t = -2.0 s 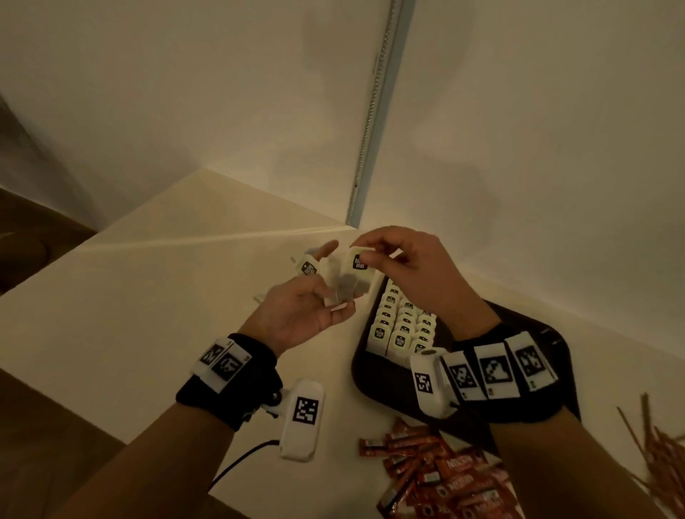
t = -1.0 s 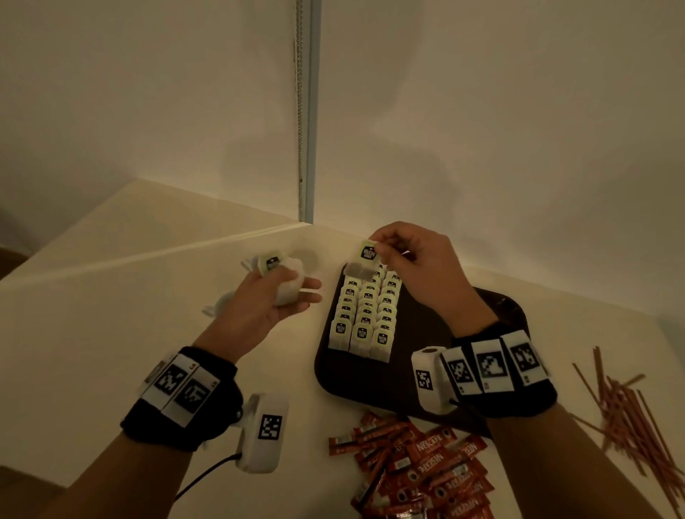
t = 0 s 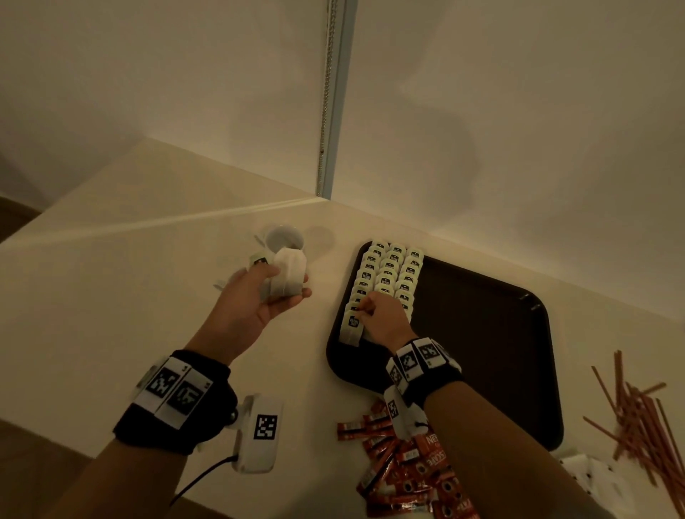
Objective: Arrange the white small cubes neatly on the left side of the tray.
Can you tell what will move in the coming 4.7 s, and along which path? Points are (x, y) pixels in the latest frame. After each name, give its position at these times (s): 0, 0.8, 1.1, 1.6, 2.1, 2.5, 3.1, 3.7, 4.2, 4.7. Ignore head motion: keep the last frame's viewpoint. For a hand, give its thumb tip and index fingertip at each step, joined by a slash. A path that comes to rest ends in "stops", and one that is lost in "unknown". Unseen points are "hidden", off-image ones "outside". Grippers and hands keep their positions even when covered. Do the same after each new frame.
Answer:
white tea bag: (288, 272) (323, 248) (337, 238) (347, 231) (354, 244) (377, 331) stops
white tea bag: (261, 263) (298, 252) (288, 231) (290, 237) (308, 252) (288, 281) (286, 286) (328, 266) (361, 250) (410, 340)
left hand: (276, 264)/(294, 263) (320, 257)/(338, 264) (321, 225)/(329, 232) (337, 224)/(330, 229) (348, 254)/(342, 248) (287, 275)/(303, 269) (280, 265)/(295, 272) (342, 272)/(353, 269) (366, 259)/(362, 266) (246, 415)/(256, 406)
right hand: (358, 310)/(358, 307) (336, 229)/(330, 223) (349, 218)/(340, 212) (362, 217)/(360, 213) (365, 223)/(355, 216) (382, 314)/(375, 310) (383, 325)/(382, 321) (335, 256)/(330, 250) (376, 236)/(369, 227) (417, 327)/(411, 321)

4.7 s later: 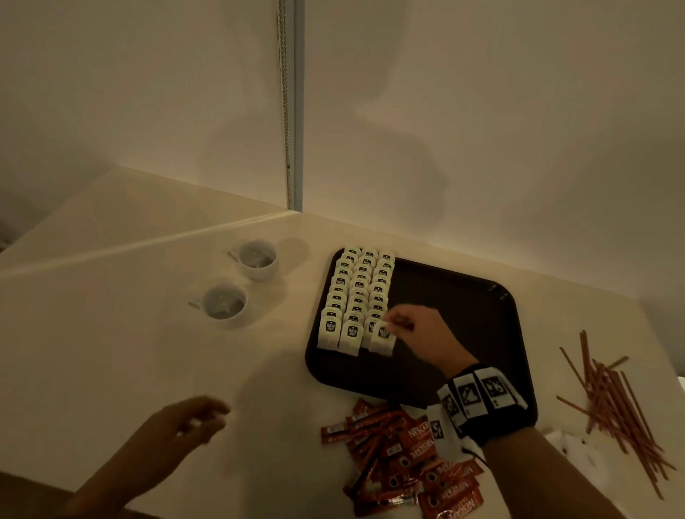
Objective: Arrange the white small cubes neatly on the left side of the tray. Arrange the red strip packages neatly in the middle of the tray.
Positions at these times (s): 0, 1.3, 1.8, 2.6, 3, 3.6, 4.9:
white tea bag: (382, 337) hidden (369, 342) stops
pile of red Nescafe sachets: (407, 460) (407, 460) (407, 460) (408, 461) (402, 447) (381, 439) (381, 439)
bunch of red Nescafe sachets: hidden hidden hidden hidden hidden (399, 342) (367, 266)
red Nescafe sachet: hidden hidden hidden hidden hidden (459, 363) (441, 307)

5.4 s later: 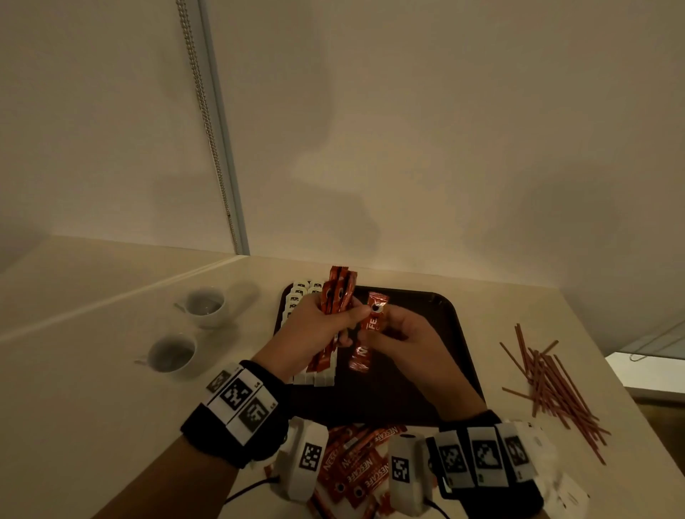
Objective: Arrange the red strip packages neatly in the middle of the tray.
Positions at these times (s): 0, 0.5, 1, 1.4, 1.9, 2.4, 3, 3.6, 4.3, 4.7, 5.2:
bunch of red Nescafe sachets: (333, 310) (328, 300) (332, 293) (310, 302) (288, 323) (281, 322) (287, 320) (287, 320) (286, 320) (290, 314) (298, 281)
red Nescafe sachet: (368, 332) (377, 311) (366, 307) (353, 304) (371, 304) (360, 301) (361, 301) (358, 299) (358, 299) (358, 298) (359, 291)
left hand: (366, 307)/(363, 309) (359, 301)/(356, 299) (360, 295)/(352, 296) (337, 292)/(334, 292) (304, 307)/(304, 307) (296, 307)/(300, 306) (297, 306)/(307, 311) (296, 307)/(305, 309) (294, 307)/(303, 308) (299, 300)/(308, 303) (323, 279)/(318, 275)
right hand: (363, 333)/(358, 319) (390, 304)/(383, 297) (375, 313)/(370, 299) (376, 309)/(369, 296) (386, 304)/(388, 299) (371, 297)/(381, 295) (372, 294)/(383, 293) (356, 295)/(357, 290) (361, 294)/(358, 291) (358, 291)/(356, 285) (336, 271)/(334, 267)

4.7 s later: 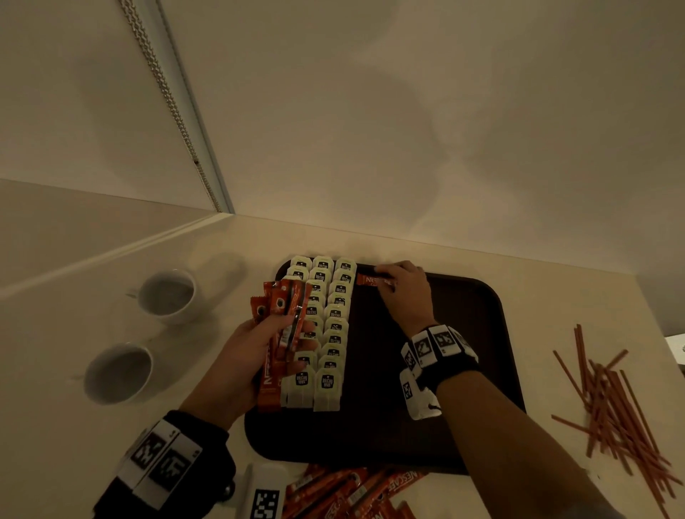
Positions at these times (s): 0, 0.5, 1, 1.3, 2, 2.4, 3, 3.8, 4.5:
bunch of red Nescafe sachets: (279, 334) (291, 293) (296, 293) (288, 304) (269, 323) (267, 323) (268, 324) (289, 278) (281, 282)
red Nescafe sachet: hidden (341, 287) (344, 305) (340, 317) (383, 292) (382, 286) (381, 284) hidden hidden
left hand: (293, 314)/(307, 314) (329, 291)/(323, 282) (329, 300)/(323, 292) (317, 306)/(316, 302) (298, 323)/(298, 324) (294, 323)/(295, 325) (288, 334)/(294, 324) (318, 282)/(313, 288) (315, 277)/(308, 285)
right hand: (378, 278)/(375, 268) (351, 276)/(348, 270) (351, 307)/(350, 293) (361, 323)/(356, 310) (396, 297)/(400, 288) (394, 288)/(401, 281) (391, 285)/(400, 279) (339, 297)/(334, 286) (352, 293)/(344, 281)

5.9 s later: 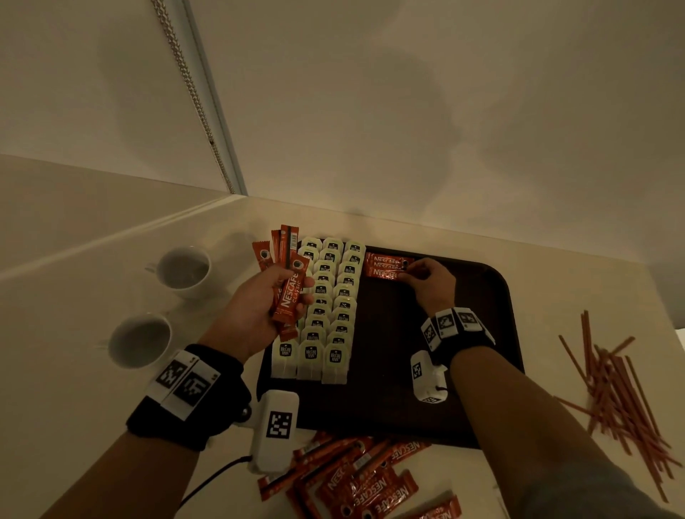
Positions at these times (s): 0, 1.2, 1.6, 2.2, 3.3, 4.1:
bunch of red Nescafe sachets: (285, 278) (305, 260) (299, 256) (280, 255) (279, 265) (292, 270)
red Nescafe sachet: (290, 291) (343, 264) (350, 264) (402, 246) (385, 278) (386, 279)
left hand: (291, 272)/(306, 269) (327, 258)/(330, 257) (329, 262)/(323, 260) (304, 255)/(300, 268) (302, 267)/(300, 277) (300, 264)/(314, 264)
right hand: (401, 274)/(408, 267) (340, 270)/(351, 234) (360, 257)/(361, 252) (419, 259)/(421, 254) (401, 281)/(408, 272) (398, 263)/(409, 258)

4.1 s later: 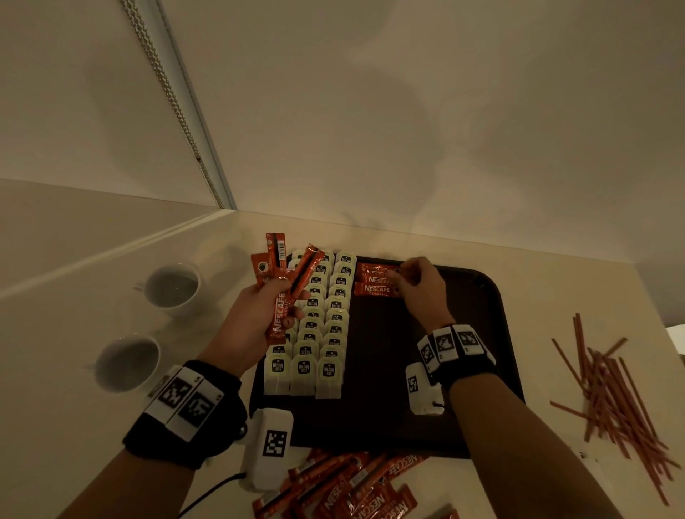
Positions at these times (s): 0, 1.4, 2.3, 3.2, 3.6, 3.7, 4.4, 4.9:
bunch of red Nescafe sachets: (281, 285) (294, 271) (270, 278) stops
red Nescafe sachet: (303, 274) (338, 278) (378, 296) (376, 299) stops
left hand: (289, 279)/(303, 278) (322, 276)/(318, 274) (288, 283)/(292, 284) (287, 285)/(291, 286) stops
right hand: (389, 273)/(399, 268) (351, 281)/(343, 267) (392, 299)/(397, 292) (390, 296)/(409, 280) (390, 296)/(408, 280) (390, 296)/(408, 279) (389, 299)/(392, 290) (380, 302)/(384, 290)

